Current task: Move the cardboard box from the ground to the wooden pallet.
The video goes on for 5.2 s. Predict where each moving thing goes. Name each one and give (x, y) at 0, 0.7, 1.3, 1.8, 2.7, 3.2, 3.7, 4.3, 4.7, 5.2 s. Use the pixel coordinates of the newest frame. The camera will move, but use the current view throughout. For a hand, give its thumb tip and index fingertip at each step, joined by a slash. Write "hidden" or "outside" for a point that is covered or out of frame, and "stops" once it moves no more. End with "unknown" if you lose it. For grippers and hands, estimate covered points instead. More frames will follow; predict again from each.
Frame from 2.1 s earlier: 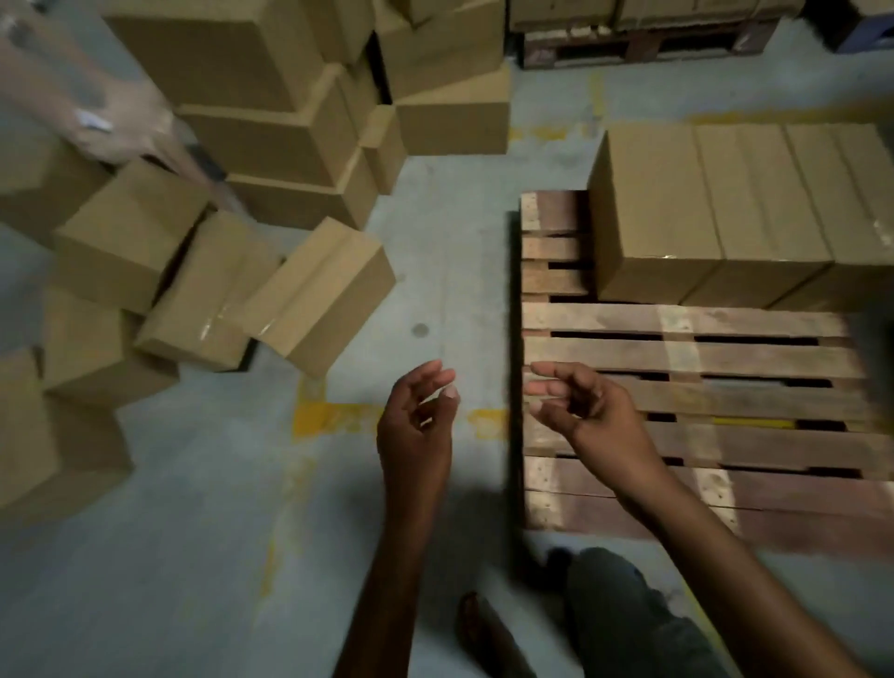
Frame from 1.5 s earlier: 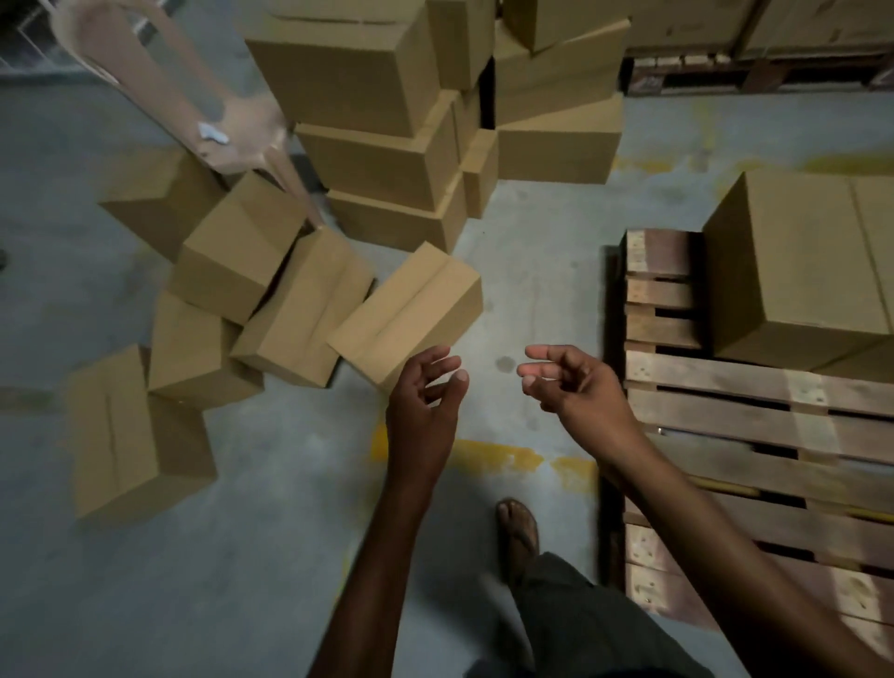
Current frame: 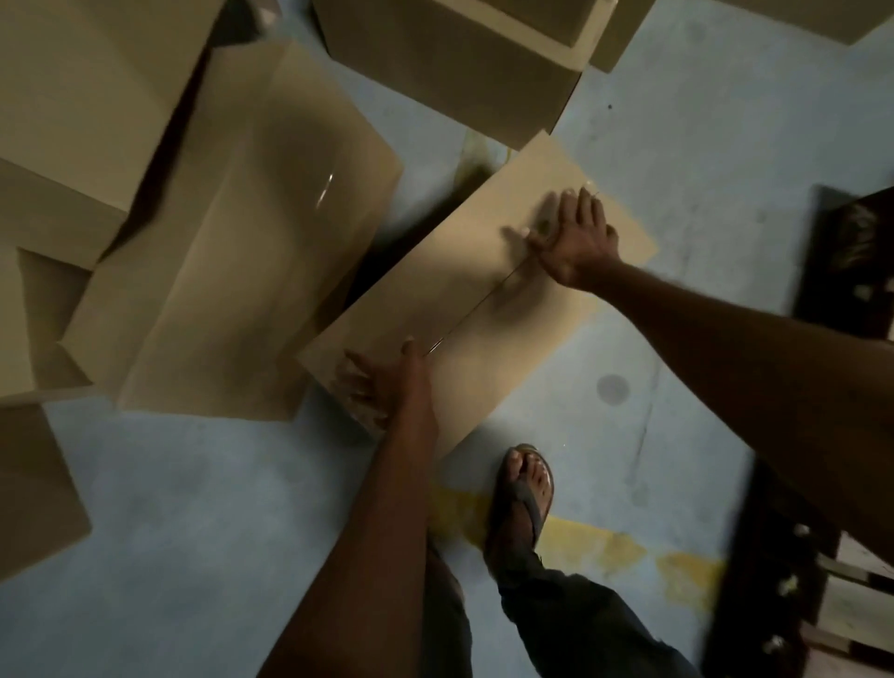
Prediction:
brown taped cardboard box: (475, 296) (485, 312) outside outside outside outside outside outside outside outside
left hand: (405, 339)/(348, 358) (367, 344)/(317, 362) outside outside outside outside outside outside outside outside
right hand: (524, 228)/(572, 193) (610, 205)/(668, 183) outside outside outside outside outside outside outside outside

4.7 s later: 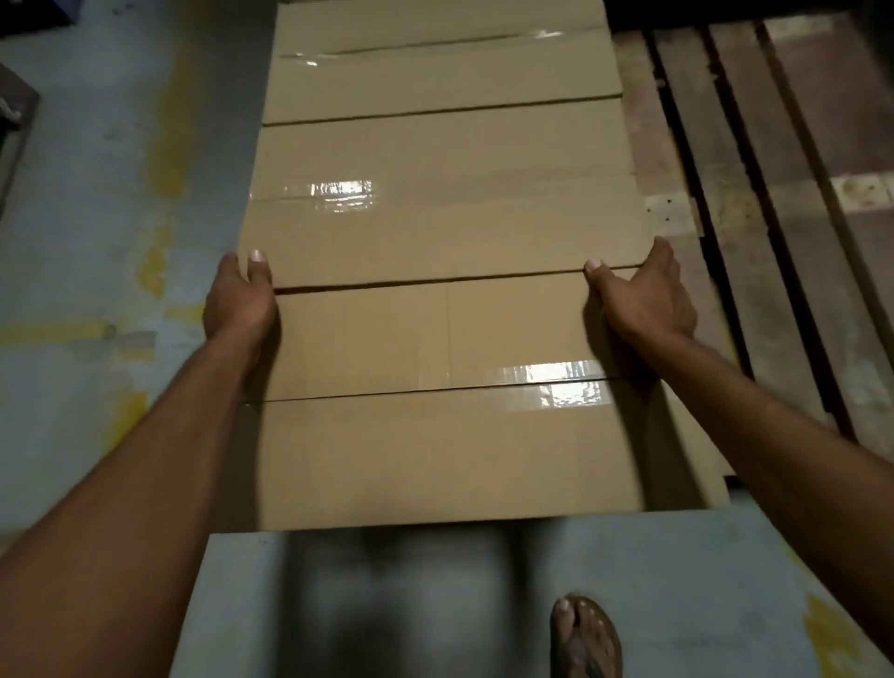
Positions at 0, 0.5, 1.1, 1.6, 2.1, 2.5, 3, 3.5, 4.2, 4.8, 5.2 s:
brown taped cardboard box: (461, 400) (472, 406) (478, 363) (451, 341) (454, 342) (459, 340) (459, 360) (460, 367) (455, 372) stops
left hand: (256, 259)/(228, 260) (264, 266)/(240, 267) (273, 263)/(244, 263) (281, 364)/(247, 364) (282, 352)/(271, 361) (274, 346)/(262, 360) (342, 428)/(296, 382) (355, 451)/(319, 393) (314, 496)/(279, 438) (311, 498)/(286, 440) (314, 502)/(291, 439)
right hand: (594, 262)/(661, 243) (592, 255)/(639, 248) (590, 255)/(638, 242) unknown

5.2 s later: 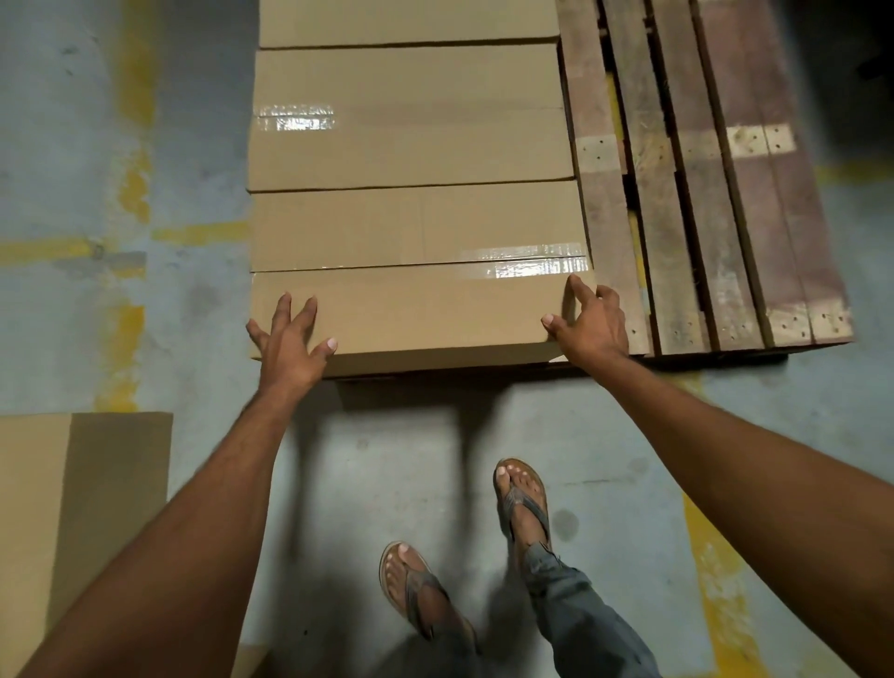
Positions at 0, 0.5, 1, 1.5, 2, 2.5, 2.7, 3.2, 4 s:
brown taped cardboard box: (422, 274) (429, 310) stops
left hand: (328, 341)/(307, 301) (330, 370)/(301, 330) unknown
right hand: (550, 318)/(576, 279) (556, 343)/(551, 295) outside unknown

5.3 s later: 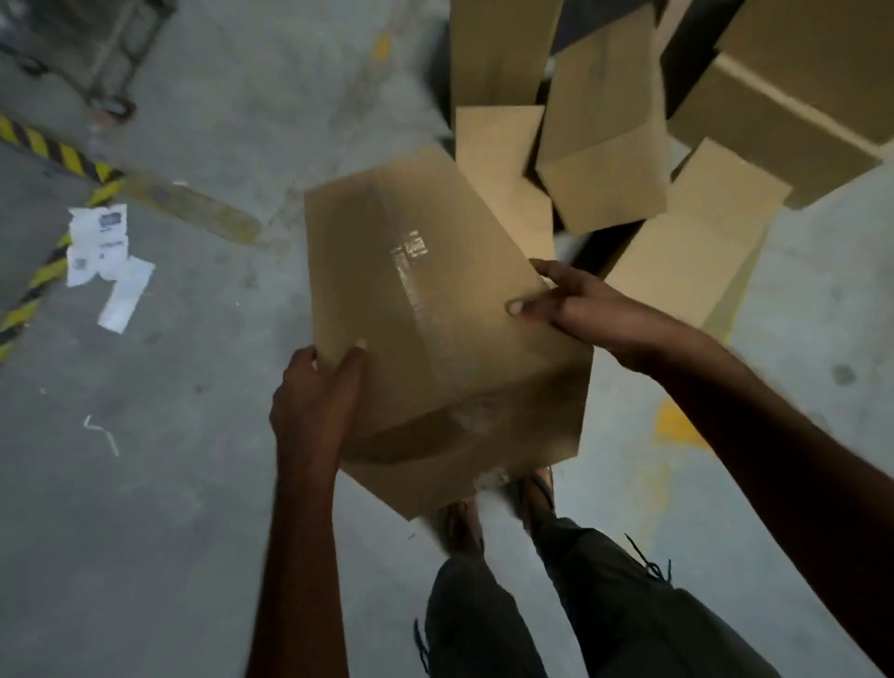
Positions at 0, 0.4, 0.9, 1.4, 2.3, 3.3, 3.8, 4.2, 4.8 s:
brown taped cardboard box: (440, 328) (672, 325) outside outside hidden outside outside outside outside
left hand: (354, 333)/(320, 344) (595, 450)/(497, 385) unknown
right hand: (505, 301)/(517, 264) (875, 600)/outside unknown

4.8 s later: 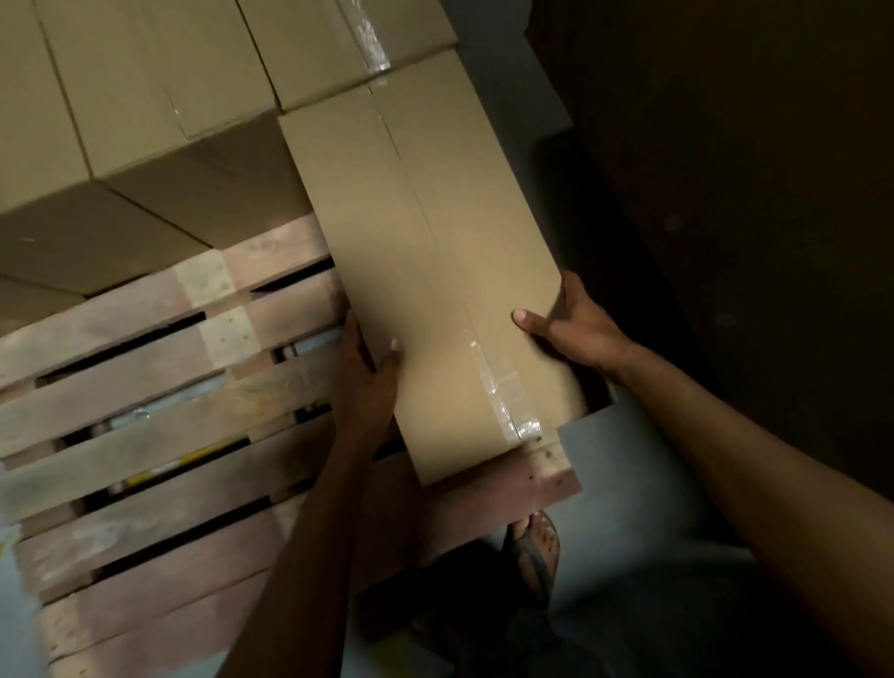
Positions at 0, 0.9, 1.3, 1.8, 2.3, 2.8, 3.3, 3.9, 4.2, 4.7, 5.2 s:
brown taped cardboard box: (440, 266) (454, 287) (450, 283) (443, 270) (451, 256) stops
left hand: (399, 341)/(361, 306) (400, 340)/(357, 305) (396, 342)/(353, 306) (401, 344)/(359, 303) (312, 397)/(262, 331) unknown
right hand: (516, 313)/(550, 273) (518, 313)/(546, 269) (514, 310)/(540, 263) (514, 312)/(550, 269) (507, 388)/(529, 301) outside unknown

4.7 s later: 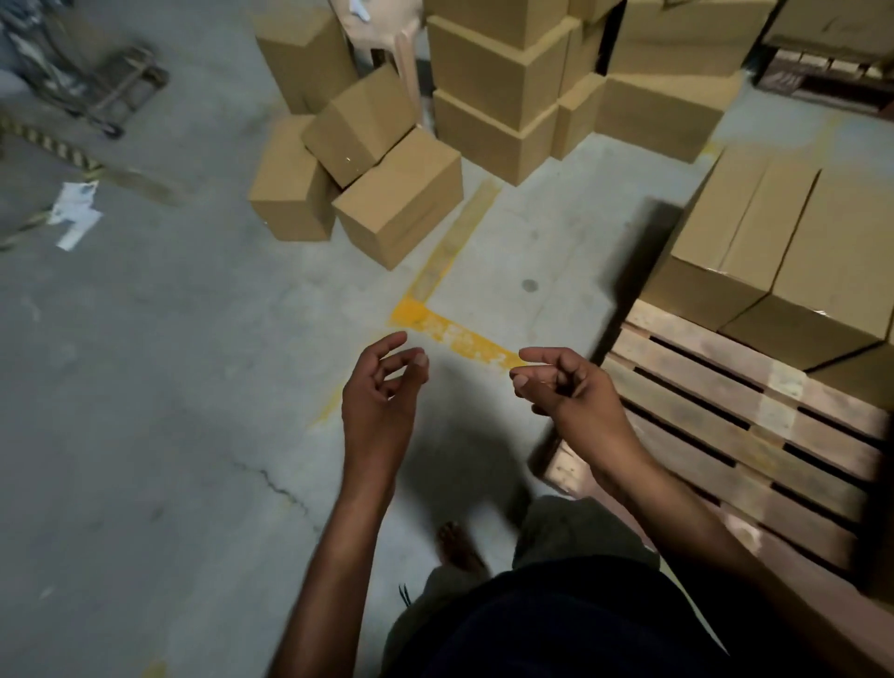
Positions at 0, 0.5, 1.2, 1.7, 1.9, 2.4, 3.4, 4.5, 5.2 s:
brown taped cardboard box: (360, 123) (360, 123) (360, 123) (360, 123) (360, 123) (357, 117) (339, 93) (359, 118) (489, 331)
left hand: (414, 345)/(401, 326) (322, 158)/(314, 150) (193, 50)/(191, 40) (224, 47)/(224, 40) (252, 63)/(251, 59) (301, 114)/(303, 126) (283, 17)/(283, 24) (216, 46)/(243, 21) (381, 228)/(404, 222)
right hand: (512, 375)/(515, 353) (407, 176)/(409, 162) (254, 42)/(259, 35) (269, 35)/(275, 33) (281, 42)/(288, 42) (320, 83)/(340, 86) (319, 19)/(329, 30) (236, 78)/(290, 91) (382, 322)/(476, 352)

